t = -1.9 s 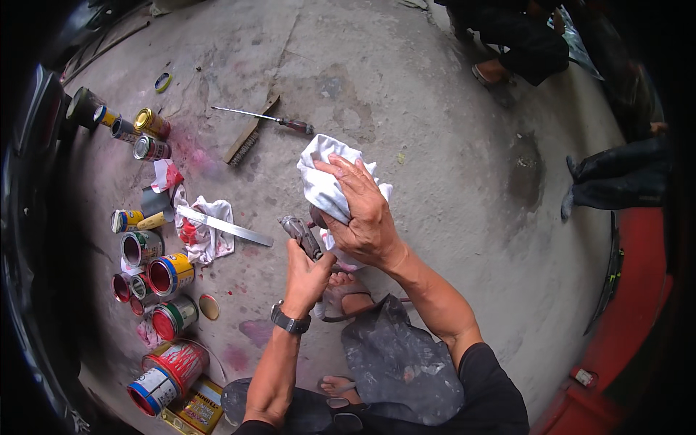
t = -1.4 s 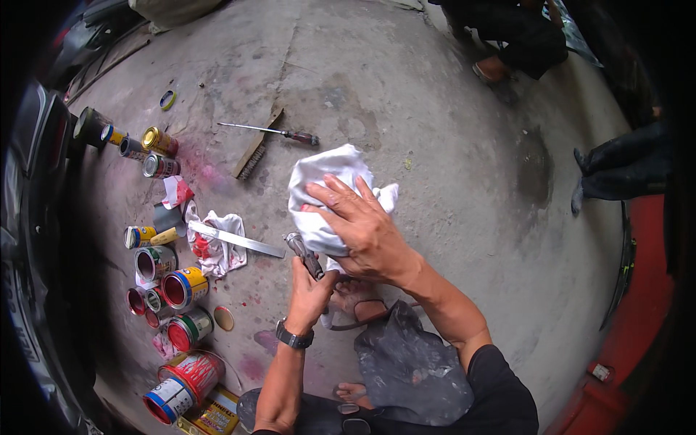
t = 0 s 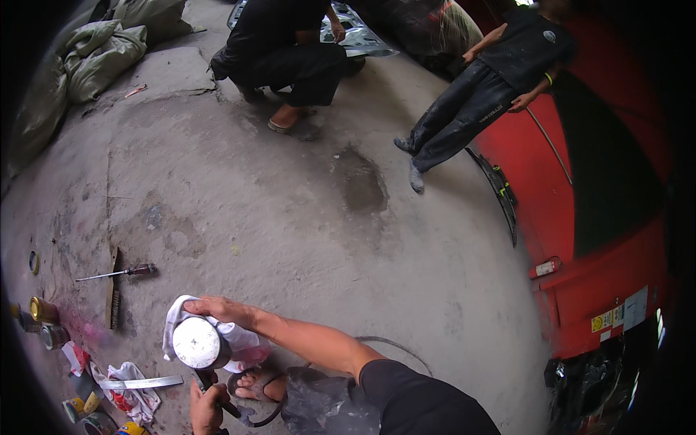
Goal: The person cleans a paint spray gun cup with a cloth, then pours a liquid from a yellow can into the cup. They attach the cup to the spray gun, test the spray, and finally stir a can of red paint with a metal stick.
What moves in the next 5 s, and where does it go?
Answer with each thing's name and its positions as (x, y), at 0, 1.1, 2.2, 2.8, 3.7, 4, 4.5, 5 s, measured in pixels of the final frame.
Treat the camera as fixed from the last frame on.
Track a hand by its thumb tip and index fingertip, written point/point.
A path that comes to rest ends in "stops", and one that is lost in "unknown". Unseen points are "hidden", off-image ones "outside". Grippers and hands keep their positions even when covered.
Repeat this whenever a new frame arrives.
metal spray gun with paint cup: (211, 364) (173, 352) (183, 369) (190, 373) (183, 385) (184, 379) (171, 396) (182, 431)
white paint-stained wiping cloth: (234, 337) (207, 335) (197, 317) (199, 318) (178, 346) (198, 334) (206, 372) (216, 337)
round metal spray cup lid: (197, 341) (176, 298) (197, 298) hidden hidden (196, 328) (167, 362) (173, 430)
left hand: (217, 387)/(211, 374) (221, 356)/(205, 357) (228, 352)/(205, 361) (236, 361)/(212, 368) (226, 380)/(210, 375) (229, 380)/(211, 375) (218, 398)/(206, 392) (218, 429)/(227, 427)
right hand: (189, 302)/(185, 321) (195, 308)/(189, 311) (218, 341)/(195, 333) (220, 342)/(200, 337) (193, 346)/(174, 335) (180, 319)/(177, 323) (182, 352)/(183, 353) (201, 289)/(194, 298)

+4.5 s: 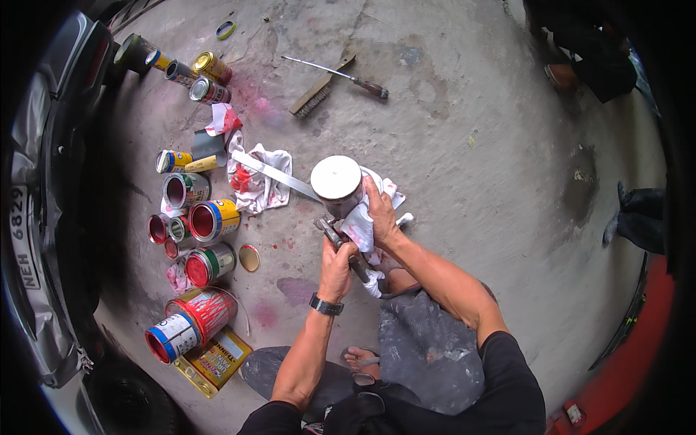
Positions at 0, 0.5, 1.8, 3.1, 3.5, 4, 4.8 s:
metal spray gun with paint cup: (339, 213) (291, 245) (303, 225) stops
white paint-stained wiping cloth: (368, 215) (407, 195) (386, 206) (378, 208) (382, 211) (386, 210) (387, 214)
round metal spray cup lid: (336, 177) (266, 233) (279, 215) (348, 192) (361, 208) stops
left hand: (353, 244)/(346, 229) (310, 264)/(319, 268) (279, 231)/(283, 196) (358, 219)/(334, 169) (361, 227)/(360, 182) (370, 234)/(349, 180) (371, 229)/(349, 181)
right hand: (366, 181)/(360, 182) (433, 147)/(418, 148) (395, 182)/(386, 191) (374, 202)/(362, 197) (370, 197)/(362, 198) (375, 195)/(366, 199) (376, 210)/(373, 202)

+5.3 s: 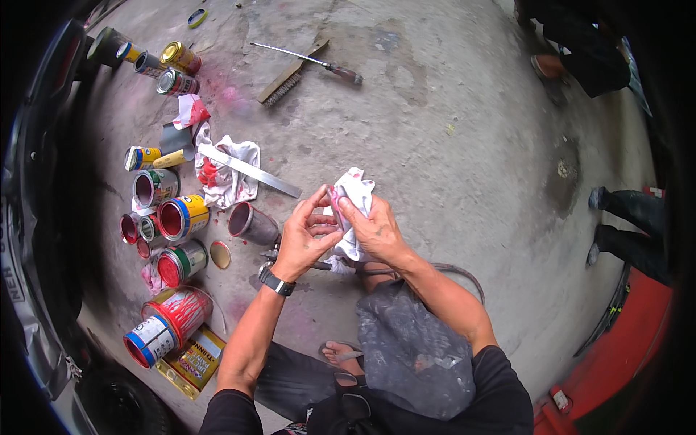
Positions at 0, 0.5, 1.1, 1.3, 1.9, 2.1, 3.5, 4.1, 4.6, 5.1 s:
right hand: (339, 200)/(335, 200) (344, 207)/(339, 206) (342, 197)/(344, 198) (344, 206)/(344, 209) (348, 187)/(343, 195) (344, 195)/(342, 198) stops

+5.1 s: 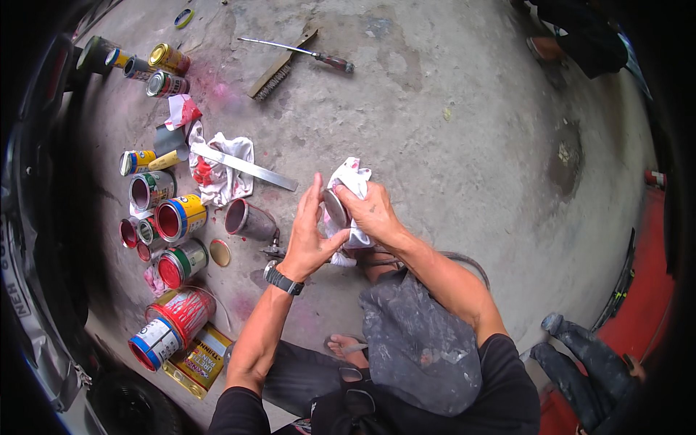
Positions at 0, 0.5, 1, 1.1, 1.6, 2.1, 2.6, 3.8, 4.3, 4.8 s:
white paint-stained wiping cloth: (349, 190) (354, 192) (358, 195) (354, 193) (339, 210) (338, 201) (333, 207) (338, 209) (331, 210) (332, 212)
round metal spray cup lid: (335, 208) (336, 200) (321, 210) (310, 212) (309, 206) (303, 210) (305, 213) (312, 209) (301, 211) (310, 211)
left hand: (347, 229)/(324, 178) (348, 224)/(322, 179) (312, 224)/(320, 185) (290, 220)/(316, 188) (305, 227)/(313, 188) (299, 226)/(306, 185) (278, 207)/(311, 194) (279, 196)/(326, 189) (265, 197)/(315, 183) (269, 200)/(315, 185)
right hand: (340, 186)/(340, 194) (341, 187)/(341, 191) (361, 175)/(358, 184) (349, 192)/(347, 189) (325, 232)/(318, 199) (327, 236)/(321, 195) (326, 247)/(311, 223) (326, 234)/(326, 200) (324, 237)/(316, 204) (318, 246)/(309, 223)

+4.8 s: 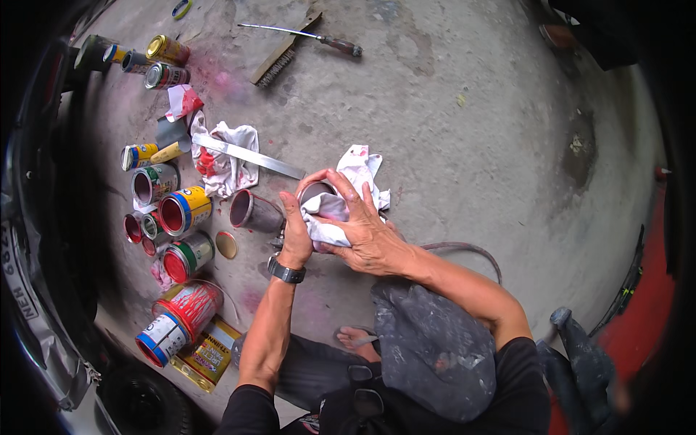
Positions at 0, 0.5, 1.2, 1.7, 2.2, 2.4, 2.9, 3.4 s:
white paint-stained wiping cloth: (341, 203) (366, 200) (371, 190) (339, 182) (342, 181) (397, 149) (369, 165) (358, 169)
round metal spray cup lid: (318, 202) (314, 197) (330, 206) (325, 205) (321, 204) (319, 204) (335, 187) hidden
left hand: (274, 192)/(323, 175) (272, 186)/(308, 159) (286, 196)/(328, 174) (313, 189)/(336, 174) (310, 192)/(330, 171) (273, 194)/(321, 170) (276, 180)/(340, 157) (281, 186)/(340, 165)
right hand: (326, 239)/(317, 215) (390, 173)/(363, 172) (389, 167)/(374, 164) (354, 229)/(356, 170) (380, 191)/(379, 170) (415, 180)/(415, 137) (340, 214)/(330, 181) (338, 220)/(327, 189)

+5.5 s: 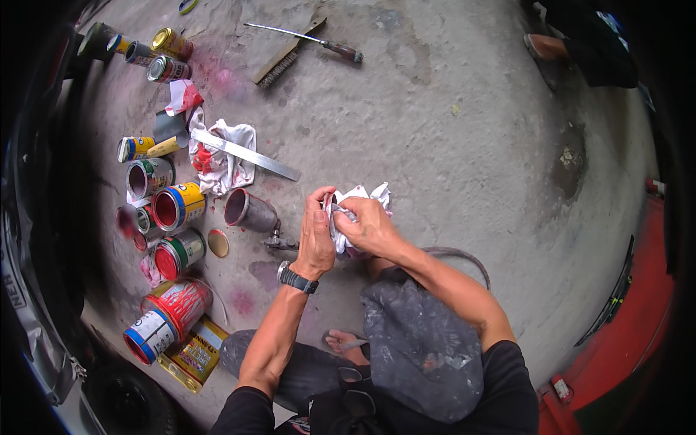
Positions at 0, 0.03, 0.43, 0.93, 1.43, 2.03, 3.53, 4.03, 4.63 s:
metal spray gun with paint cup: (259, 217) (259, 217) (259, 217) (259, 217) (259, 217) (262, 217) (279, 231) (286, 230) (279, 235)
white paint-stained wiping cloth: (359, 209) (355, 210) (342, 207) (382, 178) (336, 132) (267, 169) (238, 199) (311, 216) (267, 206)
round metal spray cup lid: (331, 213) (330, 212) (328, 206) (277, 273) (261, 264) stops
left hand: (318, 208)/(329, 188) (317, 208)/(329, 188) (313, 206)/(329, 184) (239, 265)/(273, 248) (249, 260)/(249, 260) (281, 201)/(254, 209) (312, 221)/(257, 223) (315, 219)/(264, 224) (308, 220)/(259, 226)
right hand: (335, 216)/(336, 209) (335, 220)/(335, 215) (338, 210)/(340, 203) (417, 146)/(395, 139) (333, 101)/(338, 75) (248, 184)/(246, 172) (259, 215)/(249, 203) (292, 213)/(310, 202) (272, 218)/(282, 204)

